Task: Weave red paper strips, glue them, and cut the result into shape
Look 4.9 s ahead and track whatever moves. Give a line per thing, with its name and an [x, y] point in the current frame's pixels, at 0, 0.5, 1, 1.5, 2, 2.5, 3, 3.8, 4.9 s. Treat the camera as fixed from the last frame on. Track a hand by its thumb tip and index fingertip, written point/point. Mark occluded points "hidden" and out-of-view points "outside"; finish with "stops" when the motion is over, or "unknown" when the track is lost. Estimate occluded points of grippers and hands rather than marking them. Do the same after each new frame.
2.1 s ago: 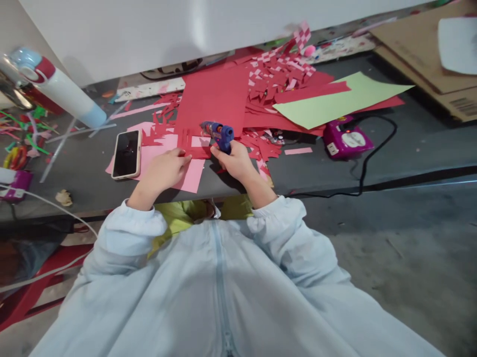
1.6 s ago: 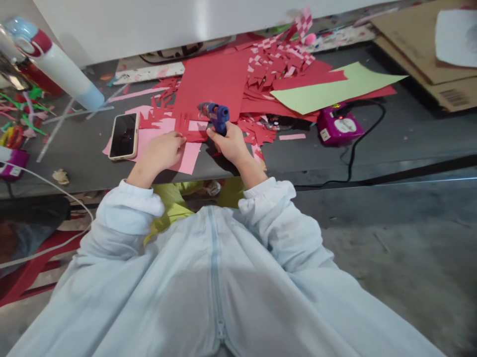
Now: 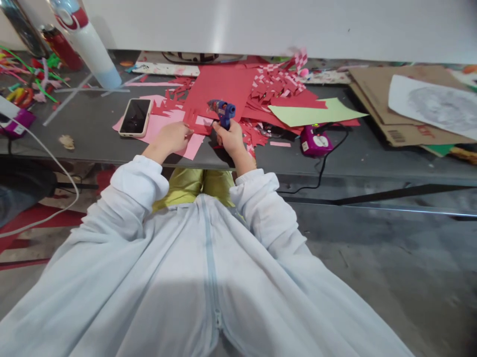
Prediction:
blue hot glue gun: [224, 111] [224, 112] [225, 112] [231, 111] [230, 115] [227, 114] [217, 111] [215, 115] [228, 98]
left hand: [188, 137]/[192, 136] [188, 139]/[191, 137] [187, 137]/[191, 138] [178, 116]/[186, 124] [179, 120]/[186, 129] [188, 127]/[190, 126] [191, 127]/[190, 130] [190, 128]/[189, 131] [187, 129]/[190, 138]
right hand: [209, 119]/[217, 124] [210, 119]/[220, 129] [214, 119]/[221, 131] [218, 118]/[220, 126] [216, 124]/[218, 130] [211, 123]/[216, 126] [210, 126]/[214, 119] [210, 128]/[215, 122] [213, 112]/[217, 111]

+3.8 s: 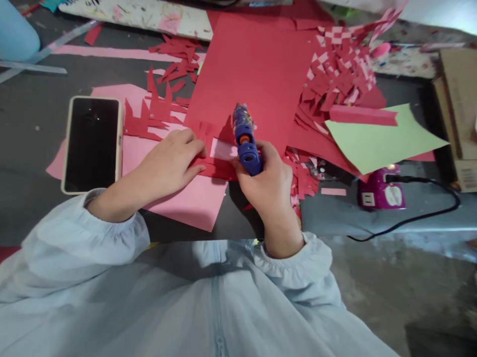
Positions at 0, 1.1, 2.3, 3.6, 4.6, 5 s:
blue hot glue gun: [246, 140] [292, 129] [290, 130] [234, 157] [227, 162] [226, 160]
left hand: [203, 164]/[199, 162] [199, 170]/[201, 174] unknown
right hand: [237, 163]/[244, 150] [256, 151]/[261, 146] [256, 153]/[258, 147] [243, 182]/[239, 166] [238, 183]/[230, 160] [238, 184]/[230, 159]

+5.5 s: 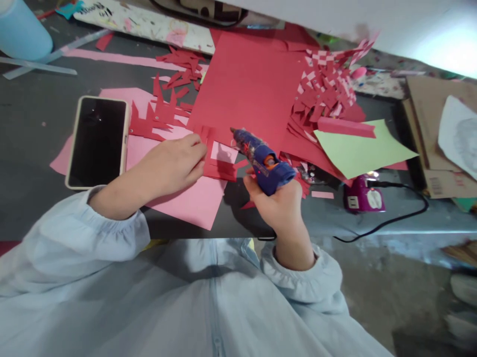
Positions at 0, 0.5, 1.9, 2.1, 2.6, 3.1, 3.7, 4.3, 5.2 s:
blue hot glue gun: [262, 163] [252, 176] [259, 172] [263, 168] [246, 163] [248, 178] [247, 177] [258, 176] [251, 176]
right hand: [244, 177]/[249, 175] [235, 194]/[252, 217] [239, 190]/[251, 205] [242, 185]/[247, 184] [242, 186]/[244, 169] [235, 194]/[252, 209] [234, 195]/[252, 213] [246, 191]/[258, 215] [239, 190]/[252, 214]

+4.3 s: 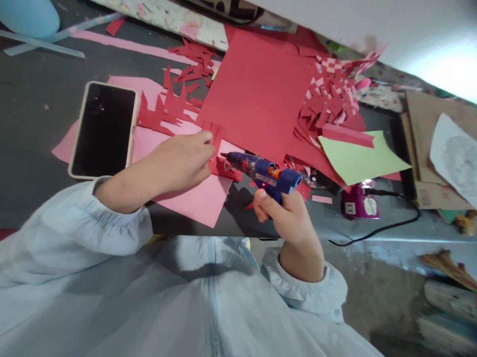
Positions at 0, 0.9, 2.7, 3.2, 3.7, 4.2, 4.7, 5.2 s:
blue hot glue gun: [265, 176] [258, 176] [294, 158] [295, 157] [290, 157] [260, 145] [258, 144] [251, 148]
right hand: [254, 190]/[262, 214] [247, 188]/[256, 214] [282, 167]/[272, 186] [283, 166]/[270, 182] [252, 171]/[263, 176] [246, 173]/[255, 158] [246, 166]/[255, 158] [252, 170]/[251, 157]

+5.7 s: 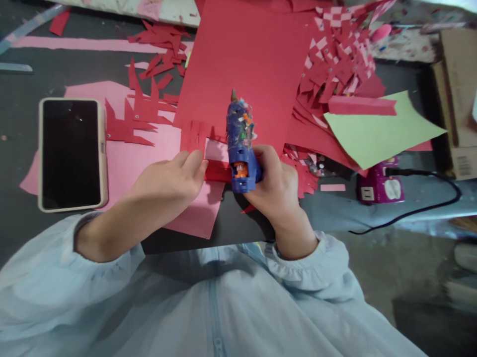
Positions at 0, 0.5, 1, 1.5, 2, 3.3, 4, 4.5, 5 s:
blue hot glue gun: [241, 146] [268, 133] [270, 130] [265, 131] [264, 130] [267, 130] [264, 132] stops
L-shaped weave of red paper strips: [207, 169] [204, 167] [203, 166] [203, 165] [209, 165] [202, 166] stops
left hand: [183, 176]/[193, 170] [180, 179]/[203, 170] [188, 173]/[189, 169] [186, 174]/[208, 163] [195, 178]/[219, 165] [189, 170]/[198, 162] [192, 172]/[168, 154] [192, 171]/[174, 150] [192, 172]/[178, 151]
right hand: [244, 171]/[242, 156] [245, 161]/[256, 150] [250, 156]/[260, 148] [249, 157]/[258, 146] [249, 156]/[257, 144] [253, 156]/[260, 145] [250, 155]/[256, 146] stops

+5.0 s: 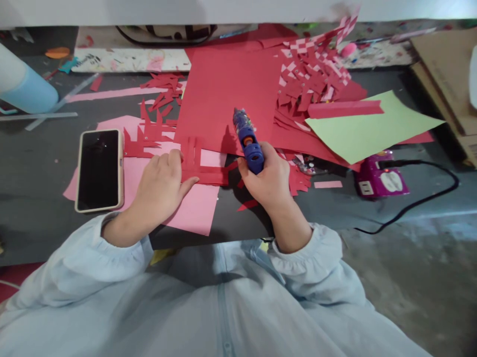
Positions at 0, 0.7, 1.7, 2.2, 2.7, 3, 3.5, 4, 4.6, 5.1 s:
blue hot glue gun: [249, 141] [250, 141] [253, 139] [252, 140] [250, 141] [250, 141] [250, 142] [249, 142] [251, 142] [226, 158]
L-shaped weave of red paper strips: [198, 174] [199, 173] [187, 167] [188, 168] [188, 169] [188, 170] [187, 171] [188, 170] [188, 170] [201, 168]
left hand: [192, 178]/[180, 162] [185, 171]/[187, 156] [170, 161]/[176, 164] [184, 173]/[180, 174] [184, 184]/[181, 174] [183, 192]/[181, 176] [171, 173]/[182, 171] [168, 185]/[184, 171] [171, 181]/[186, 171] [204, 175]/[188, 190]
right hand: [240, 161]/[245, 152] [241, 161]/[246, 152] [242, 162]/[248, 156] [242, 162]/[248, 155] [241, 163]/[246, 155] [241, 162]/[246, 155] [241, 163]/[245, 154] [240, 164]/[245, 154] [241, 163]/[245, 154] [233, 179]/[228, 160]

